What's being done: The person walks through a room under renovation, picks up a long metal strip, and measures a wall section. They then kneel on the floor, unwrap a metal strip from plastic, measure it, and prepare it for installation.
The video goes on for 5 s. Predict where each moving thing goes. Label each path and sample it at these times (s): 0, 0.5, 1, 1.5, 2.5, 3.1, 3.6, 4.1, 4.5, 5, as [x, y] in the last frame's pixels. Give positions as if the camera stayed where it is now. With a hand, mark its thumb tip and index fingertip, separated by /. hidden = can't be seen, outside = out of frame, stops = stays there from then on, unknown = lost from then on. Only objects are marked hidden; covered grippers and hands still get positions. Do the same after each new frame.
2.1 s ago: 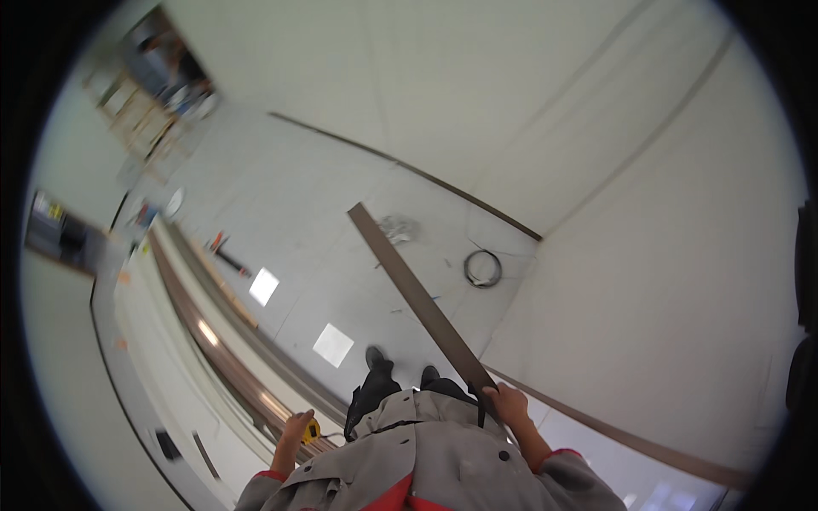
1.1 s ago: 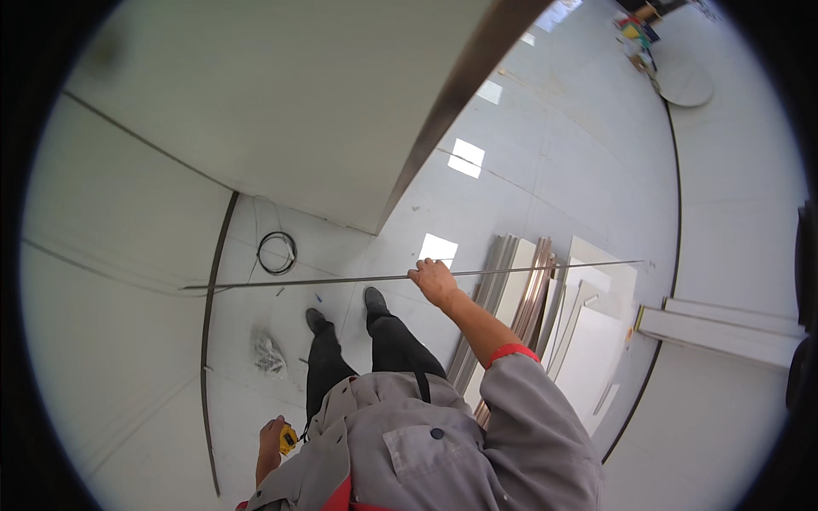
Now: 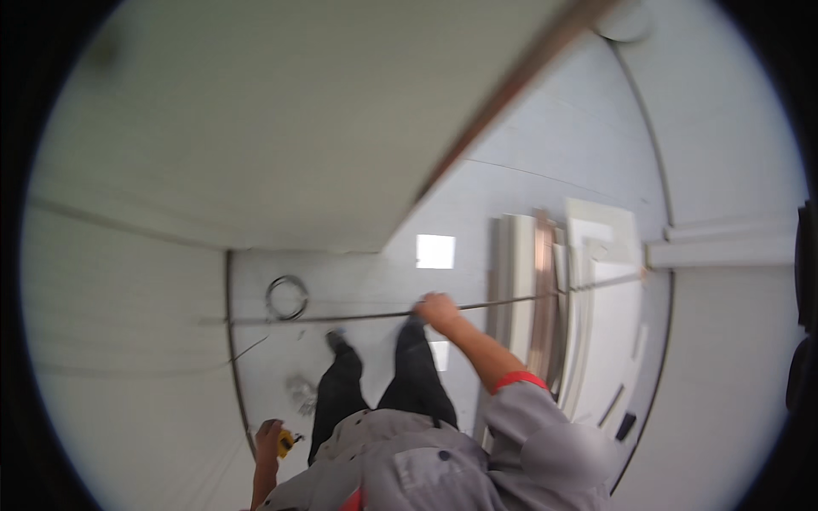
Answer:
long brown metal strip: [432, 310] [503, 314] [563, 317] [592, 376] [613, 320] [597, 303] hidden hidden hidden hidden
yellow tape measure: [285, 442] [288, 382] [352, 326] [433, 313] [490, 310] [437, 322] [393, 314] [378, 284] [373, 292] [371, 301]
left hand: [276, 423]/[278, 421] [289, 367]/[269, 342] [354, 316]/[340, 315] [437, 309]/[420, 306] [496, 305]/[485, 312] [442, 338]/[441, 314] [383, 320]/[387, 310] [368, 288]/[373, 277] [360, 292]/[358, 282] [333, 315]/[330, 307]
right hand: [425, 315]/[424, 314] [461, 322]/[463, 326] [518, 331]/[517, 331] [532, 391]/[529, 392] [603, 339]/[610, 334] [428, 332]/[421, 321] [394, 311]/[385, 309] [376, 276]/[375, 279] [364, 294]/[368, 289] [368, 294]/[370, 294]

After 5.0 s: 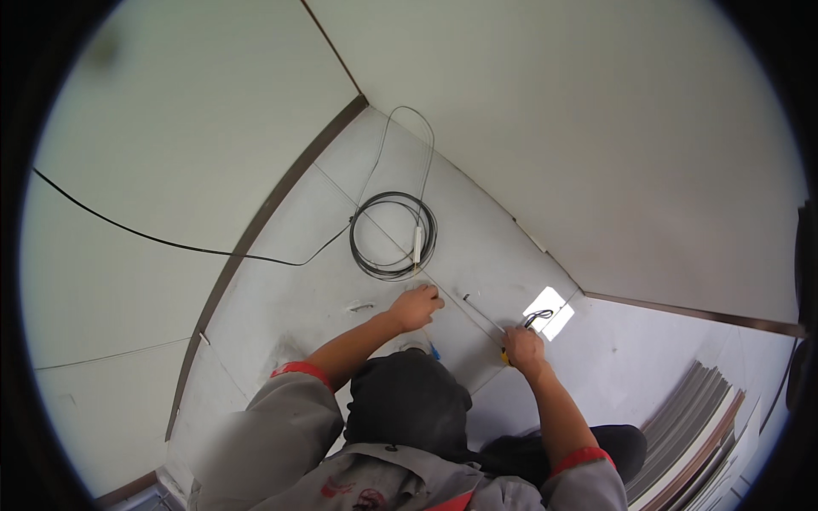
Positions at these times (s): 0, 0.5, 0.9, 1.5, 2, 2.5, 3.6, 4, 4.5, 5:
coil of black cable: [392, 235] [392, 235] [397, 230] [378, 214] [341, 189] stops
left hand: [430, 323]/[437, 308] [408, 328]/[406, 328] [393, 274]/[392, 275] [382, 251]/[384, 244] [397, 355]/[415, 342] [372, 330]/[363, 317] [451, 244]/[447, 240] [505, 213]/[503, 215] stops
right hand: [508, 339]/[510, 339] [512, 332]/[513, 333] [509, 328]/[514, 331] [510, 333]/[515, 339] [512, 332]/[518, 337] [497, 340]/[504, 338] [543, 262]/[547, 259] stops

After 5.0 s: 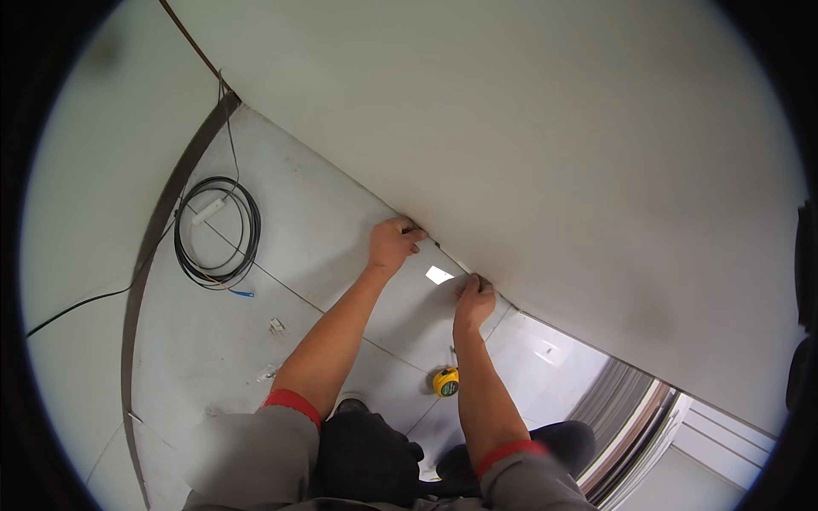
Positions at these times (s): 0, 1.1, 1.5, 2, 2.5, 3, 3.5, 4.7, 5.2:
small metal clip: hidden [301, 472] [301, 472] [300, 468] [302, 398] [385, 296] [431, 243] hidden hidden
left hand: [423, 233]/[422, 234] [220, 410]/[221, 406] [238, 440]/[224, 442] [307, 467]/[304, 469] [305, 401]/[311, 397] [394, 304]/[392, 282] [436, 242]/[434, 243] [414, 239]/[414, 238] [428, 247]/[429, 247]
right hand: [475, 276]/[471, 278] [433, 357]/[428, 351] [468, 345]/[465, 336] [505, 344]/[503, 337] [474, 371]/[471, 361] [572, 399]/[571, 395] [572, 425]/[566, 421] [565, 440]/[554, 436] [524, 469]/[517, 467]

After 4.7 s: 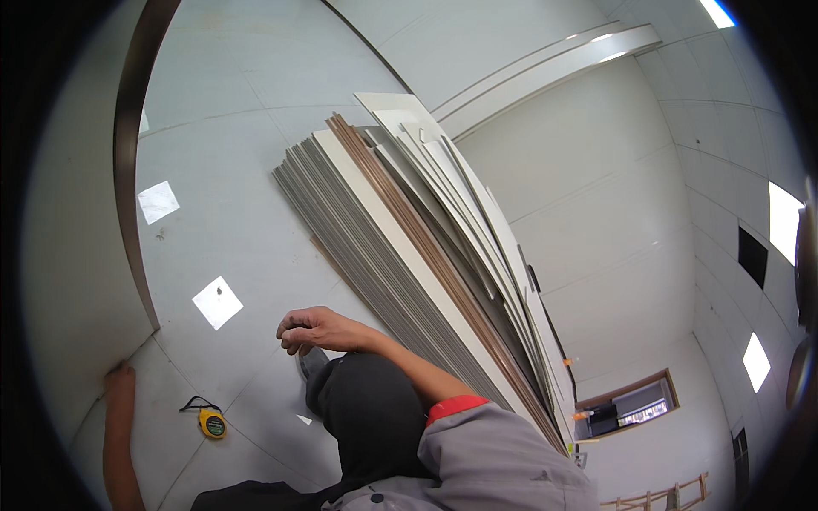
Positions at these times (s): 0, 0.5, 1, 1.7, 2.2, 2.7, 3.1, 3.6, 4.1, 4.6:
left hand: [124, 374]/[124, 374] [128, 366]/[130, 364] [194, 387]/[187, 369] [387, 506]/[374, 496] outside outside outside [489, 234]/[451, 291] outside/[290, 4] unknown
right hand: [286, 334]/[283, 341] [364, 353]/[363, 358] [376, 371]/[375, 377] [377, 421]/[383, 420] [382, 428]/[389, 422] [525, 399]/[513, 409] [527, 282]/[522, 286] [493, 162]/[490, 175] outside outside

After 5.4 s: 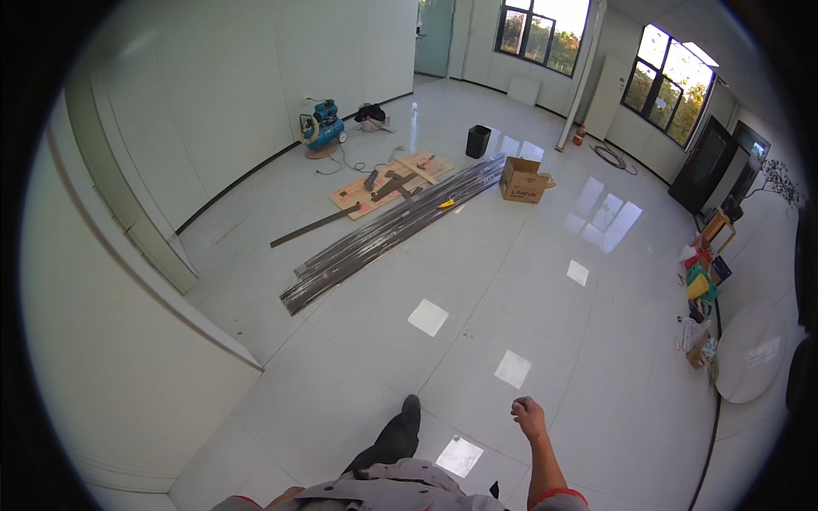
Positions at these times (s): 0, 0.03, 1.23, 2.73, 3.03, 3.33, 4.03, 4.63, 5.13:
claw hammer with orange and blue handle: [419, 164] [419, 164] [419, 164] [419, 164] [423, 168] [422, 174] [420, 172] [418, 168] [372, 251]
left hand: [306, 490]/[307, 488] [311, 478]/[313, 476] [441, 201]/[439, 206] [478, 151]/[479, 155] [472, 156]/[472, 159] [468, 157]/[467, 159] [481, 179]/[484, 182] [529, 220]/[528, 221] [514, 305]/[514, 306]
right hand: [514, 415]/[512, 416] [516, 397]/[514, 397] [541, 208]/[541, 212] [445, 139]/[446, 138] [427, 168]/[425, 168] [425, 177]/[420, 177] [445, 133]/[443, 135] [416, 183]/[415, 180] [380, 254]/[377, 248]

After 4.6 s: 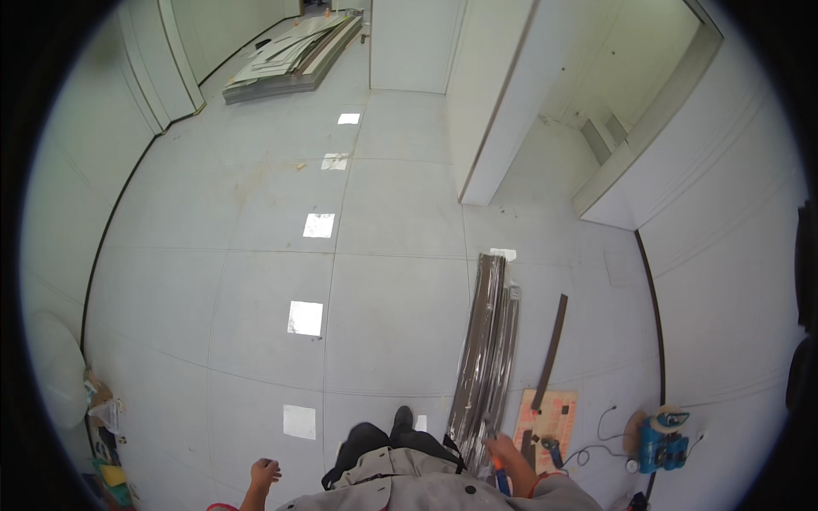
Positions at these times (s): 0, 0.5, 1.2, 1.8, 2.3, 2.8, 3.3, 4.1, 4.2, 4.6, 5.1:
claw hammer with orange and blue handle: [497, 462] [441, 286] [377, 98] [364, 65] [358, 50] hidden hidden [353, 26] [354, 24] [378, 25] [393, 45]
left hand: [275, 464]/[277, 466] [253, 309]/[256, 315] [263, 174]/[261, 182] [264, 64]/[263, 68] [288, 63]/[286, 66] [319, 19]/[319, 21] [342, 24]/[342, 25] [403, 16]/[404, 19] [408, 17]/[408, 20] [397, 20]/[398, 26] [397, 42]/[398, 43]
right hand: [482, 441]/[488, 447] [427, 284]/[437, 289] [362, 91]/[366, 93] [355, 83]/[359, 84] [353, 45]/[356, 46] [362, 36]/[362, 37] [359, 28]/[356, 29] [358, 22]/[356, 21] [360, 22]/[357, 21] [384, 24]/[382, 23] [390, 39]/[391, 42]

